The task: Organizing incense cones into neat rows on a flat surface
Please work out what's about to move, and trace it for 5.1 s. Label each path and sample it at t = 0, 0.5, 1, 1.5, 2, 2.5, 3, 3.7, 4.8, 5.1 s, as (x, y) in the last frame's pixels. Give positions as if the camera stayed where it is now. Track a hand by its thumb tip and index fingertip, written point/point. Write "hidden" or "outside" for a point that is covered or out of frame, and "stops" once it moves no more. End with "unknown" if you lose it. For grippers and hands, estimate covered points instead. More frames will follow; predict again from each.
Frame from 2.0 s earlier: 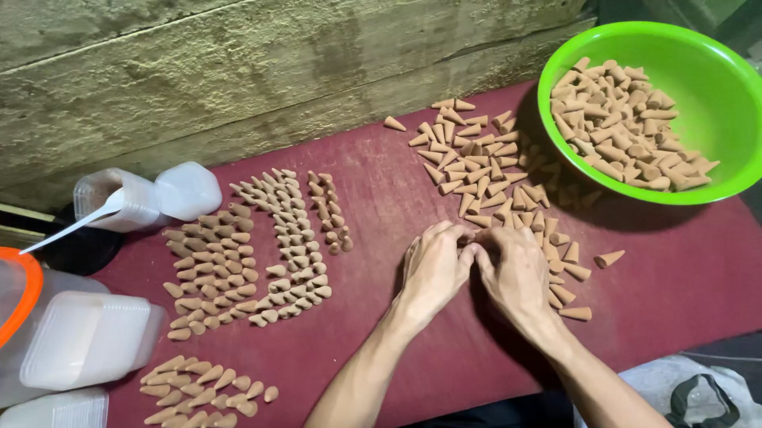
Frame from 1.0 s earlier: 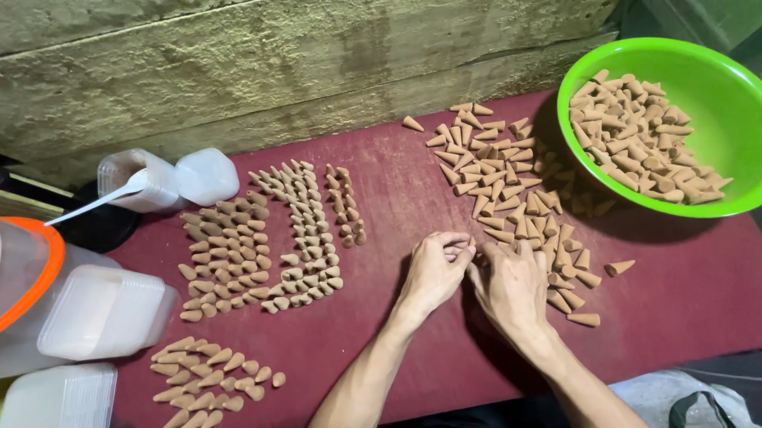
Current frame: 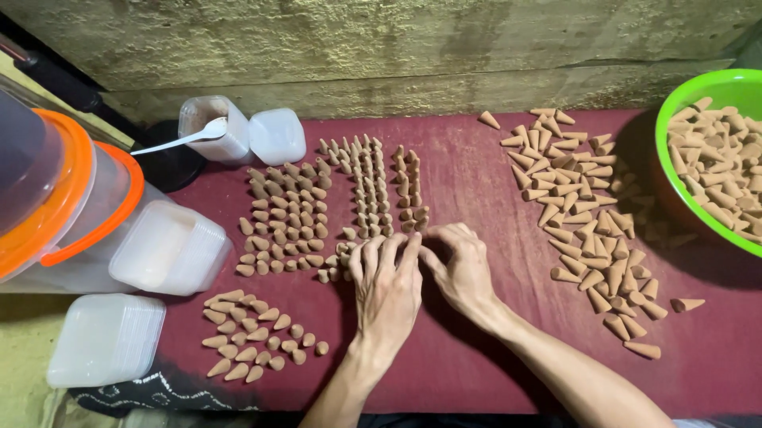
brown incense cone: hidden hidden hidden (576, 246) (535, 238) (437, 233) (435, 233) (425, 237) stops
left hand: (412, 260)/(420, 237) (404, 260)/(410, 235) (507, 277)/(515, 255) (551, 273)/(565, 245) (522, 254)/(529, 236) (436, 251)/(436, 228) (432, 251)/(432, 227) (518, 263)/(524, 234) (431, 280)/(432, 246) (418, 279)/(416, 247)
right hand: (419, 250)/(420, 236) (408, 247)/(412, 234) (548, 262)/(553, 253) (568, 256)/(573, 250) (531, 250)/(531, 232) (430, 242)/(432, 229) (426, 244)/(428, 228) (547, 242)/(557, 233) (420, 261)/(425, 246) (410, 261)/(413, 248)

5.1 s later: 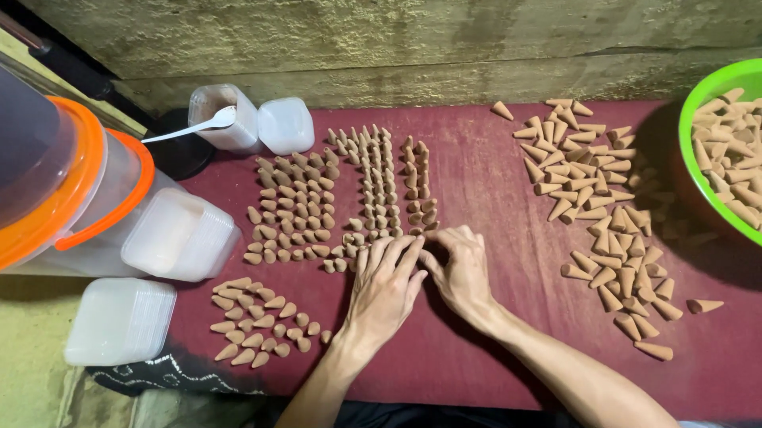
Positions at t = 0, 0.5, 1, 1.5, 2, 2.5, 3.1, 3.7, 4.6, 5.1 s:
brown incense cone: hidden hidden (569, 272) (566, 271) (486, 251) (437, 242) (431, 240) stops
brown incense cone: hidden hidden hidden hidden hidden hidden hidden (560, 213) (548, 217) (430, 246)
left hand: (424, 271)/(423, 240) (455, 267)/(455, 236) (561, 291)/(575, 265) (565, 277)/(569, 266) (479, 264)/(483, 248) (447, 282)/(438, 258) (441, 285)/(433, 259) (545, 243)/(546, 223) (541, 227)/(550, 215) (437, 270)/(437, 251)
right hand: (417, 253)/(420, 240) (453, 252)/(463, 243) (577, 294)/(580, 275) (574, 279)/(586, 258) (482, 258)/(487, 240) (439, 244)/(444, 235) (432, 247)/(436, 235) (561, 226)/(569, 208) (542, 230)/(564, 206) (437, 276)/(436, 260)

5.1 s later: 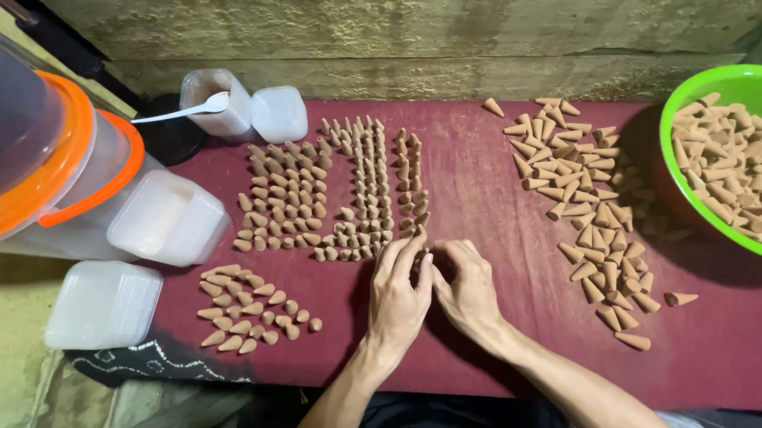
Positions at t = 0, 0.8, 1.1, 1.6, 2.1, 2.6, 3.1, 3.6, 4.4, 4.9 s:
brown incense cone: (420, 234) (406, 244) stops
brown incense cone: hidden hidden hidden (557, 208) (560, 207) (484, 226) (422, 243) stops
left hand: (427, 255)/(427, 237) (407, 269)/(398, 247) (440, 264)/(436, 249) (547, 221)/(551, 207) (552, 231)/(563, 209) (490, 279)/(482, 230) (431, 289)/(406, 250) (425, 291)/(406, 253) (429, 289)/(411, 257) (465, 274)/(458, 251)
right hand: (426, 263)/(426, 247) (401, 253)/(411, 239) (468, 239)/(479, 234) (550, 212)/(562, 209) (556, 218)/(566, 204) (481, 235)/(480, 223) (419, 252)/(425, 240) (415, 255)/(423, 244) (426, 255)/(431, 238) (473, 229)/(468, 216)

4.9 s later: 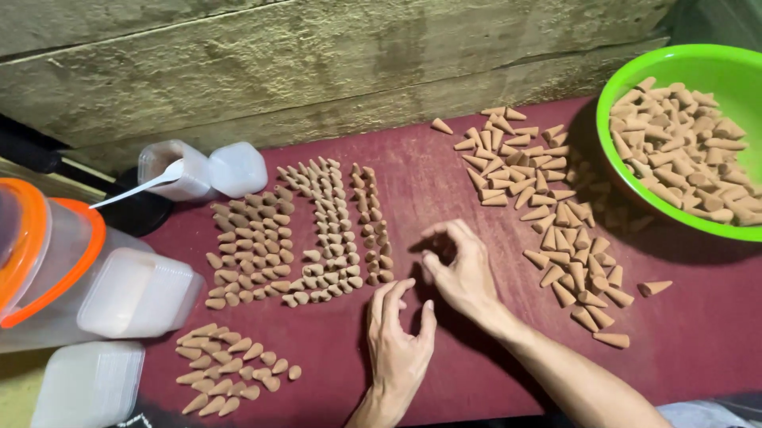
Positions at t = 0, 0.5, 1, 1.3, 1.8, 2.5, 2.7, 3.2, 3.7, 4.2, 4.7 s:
brown incense cone: hidden (475, 177) (473, 177) (430, 164) (378, 153) (352, 160) (355, 161) (354, 164) (353, 167) hidden hidden
brown incense cone: (442, 126) (442, 126) (442, 126) (442, 126) (442, 126) (442, 126) (442, 126) (437, 124) (452, 125) (379, 131) (358, 158)
left hand: (426, 304)/(414, 282) (467, 199)/(470, 171) (462, 191)/(465, 164) (420, 192)/(421, 154) (358, 189)/(370, 156) (324, 177)/(343, 168) (335, 185)/(346, 158) (390, 155)/(408, 133) (430, 164)/(440, 124) (360, 148)/(378, 137) (347, 166)/(348, 161)
right hand: (431, 255)/(425, 242) (474, 191)/(489, 178) (471, 185)/(474, 170) (419, 172)/(423, 157) (374, 156)/(373, 145) (340, 162)/(338, 157) (346, 162)/(340, 157) (442, 137)/(445, 129) (449, 140)/(459, 135) (386, 134)/(386, 127) (375, 159)/(373, 154)

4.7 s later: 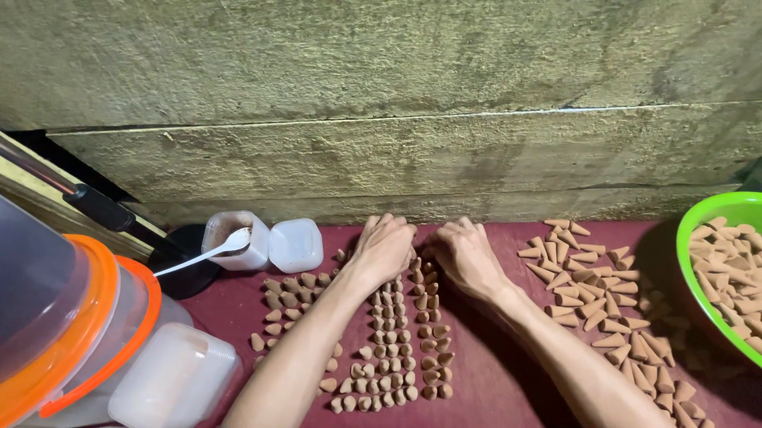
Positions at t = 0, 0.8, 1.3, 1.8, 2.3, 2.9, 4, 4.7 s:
brown incense cone: hidden hidden hidden (541, 265) (486, 244) (440, 253) stops
brown incense cone: hidden hidden hidden hidden hidden hidden (541, 254) (501, 263)
left hand: (406, 253)/(406, 248) (405, 256)/(413, 244) (448, 264)/(467, 240) (524, 306)/(532, 277) (461, 275)/(485, 233) (420, 278)/(435, 259) (518, 291)/(542, 260) (474, 290)/(493, 264)
right hand: (437, 251)/(435, 246) (436, 258)/(435, 250) (495, 268)/(494, 256) (543, 282)/(546, 272) (477, 252)/(478, 245) (441, 258)/(440, 249) (547, 274)/(548, 264) (501, 269)/(505, 253)

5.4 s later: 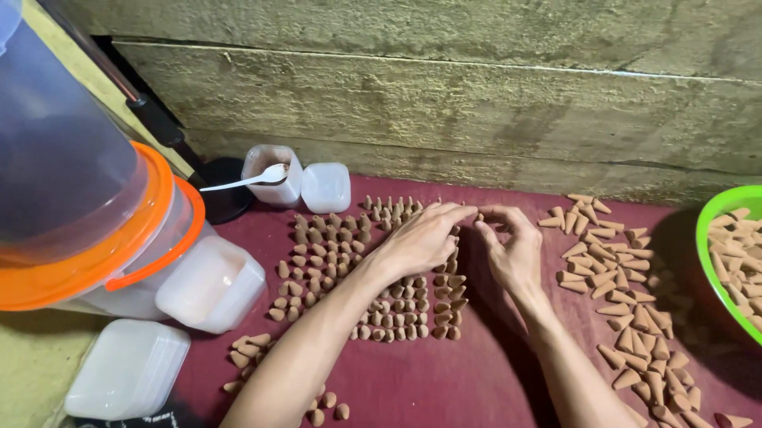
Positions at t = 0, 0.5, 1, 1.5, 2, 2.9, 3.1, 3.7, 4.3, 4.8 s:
brown incense cone: (479, 218) (469, 222) stops
brown incense cone: hidden hidden hidden hidden (595, 276) (505, 232) (486, 225) (481, 230) (482, 233) (474, 245)
left hand: (445, 243)/(470, 213) (454, 238)/(467, 223) (449, 238)/(469, 218) (531, 275)/(550, 258) (570, 282)/(570, 271) (465, 244)/(464, 232) (469, 242)/(469, 237) (465, 243)/(465, 227) (472, 246)/(474, 232) (568, 279)/(575, 269)
right hand: (477, 225)/(480, 210) (466, 224)/(472, 207) (466, 228)/(475, 206) (574, 279)/(574, 269) (575, 300)/(587, 294) (499, 239)/(499, 231) (482, 230)/(482, 224) (475, 235)/(471, 223) (473, 238)/(477, 223) (592, 281)/(594, 261)

